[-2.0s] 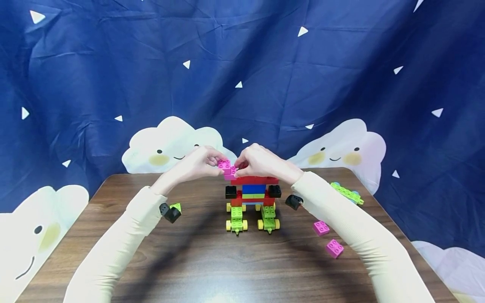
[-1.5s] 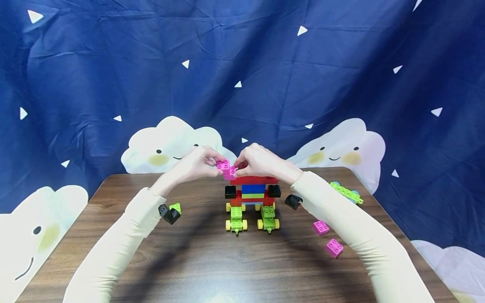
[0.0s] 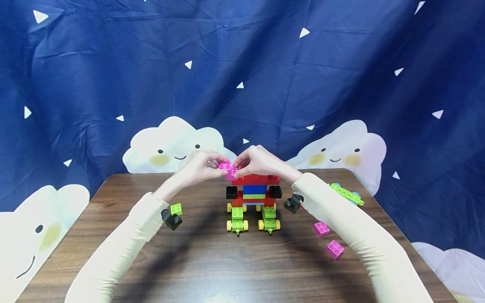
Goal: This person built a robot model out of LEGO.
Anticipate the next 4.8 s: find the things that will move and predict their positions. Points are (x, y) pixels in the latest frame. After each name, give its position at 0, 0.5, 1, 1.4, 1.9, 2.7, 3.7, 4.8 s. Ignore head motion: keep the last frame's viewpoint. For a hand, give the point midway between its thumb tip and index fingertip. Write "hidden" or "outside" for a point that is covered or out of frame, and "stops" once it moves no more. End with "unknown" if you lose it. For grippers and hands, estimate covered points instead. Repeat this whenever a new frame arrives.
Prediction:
pink square brick: (322, 229) (322, 229) (322, 229) (322, 229) (322, 229) (322, 229) (322, 227) (297, 185)
right hand: (239, 172) (240, 173) (240, 173) (240, 173) (240, 173) (282, 164) (328, 224) (302, 187)

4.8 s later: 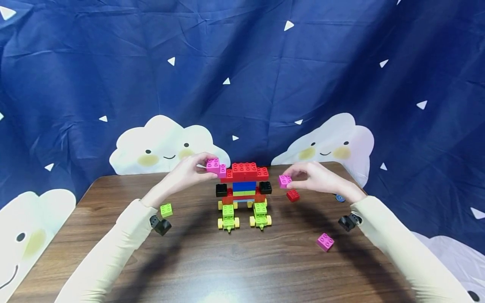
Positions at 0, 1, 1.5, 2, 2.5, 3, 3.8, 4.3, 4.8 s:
pink square brick: (285, 181) (267, 165) stops
right hand: (291, 183) (273, 166) (272, 168) (272, 169) (272, 169) (272, 169) (283, 168) (307, 195) (319, 226)

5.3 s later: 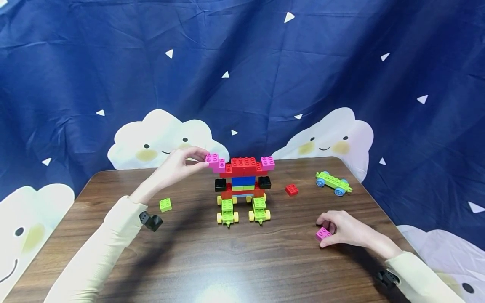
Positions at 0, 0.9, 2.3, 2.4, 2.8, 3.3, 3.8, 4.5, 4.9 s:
pink square brick: (324, 235) (306, 203) (282, 155) (281, 155) (277, 157) stops
left hand: (215, 161) (215, 160) (262, 156) (263, 158) (268, 163) stops
right hand: (325, 235) (309, 205) (285, 156) (285, 156) (282, 157) (280, 158) stops

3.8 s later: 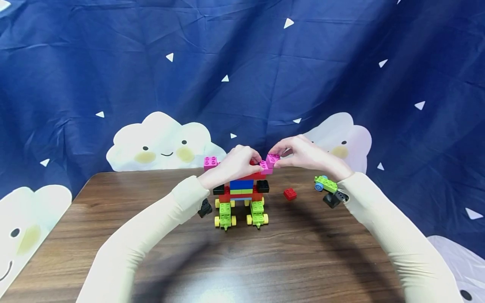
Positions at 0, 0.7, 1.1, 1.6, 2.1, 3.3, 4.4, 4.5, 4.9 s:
left hand: (268, 166) (269, 166) (269, 166) (268, 166) (268, 166) (229, 159) (217, 162) stops
right hand: (277, 162) (276, 161) (276, 162) (276, 161) (276, 161) (278, 160) (295, 181) (296, 185) (295, 191)

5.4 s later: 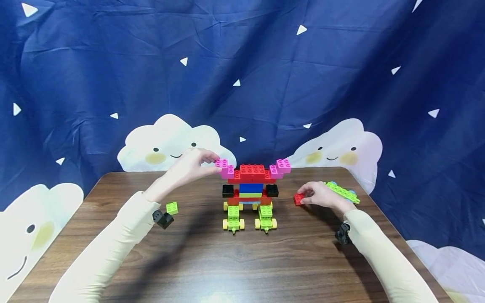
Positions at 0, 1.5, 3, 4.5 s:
small red square brick: (299, 199) (281, 152) (254, 163) (255, 164)
right hand: (305, 197) (287, 152) (259, 164) (260, 165)

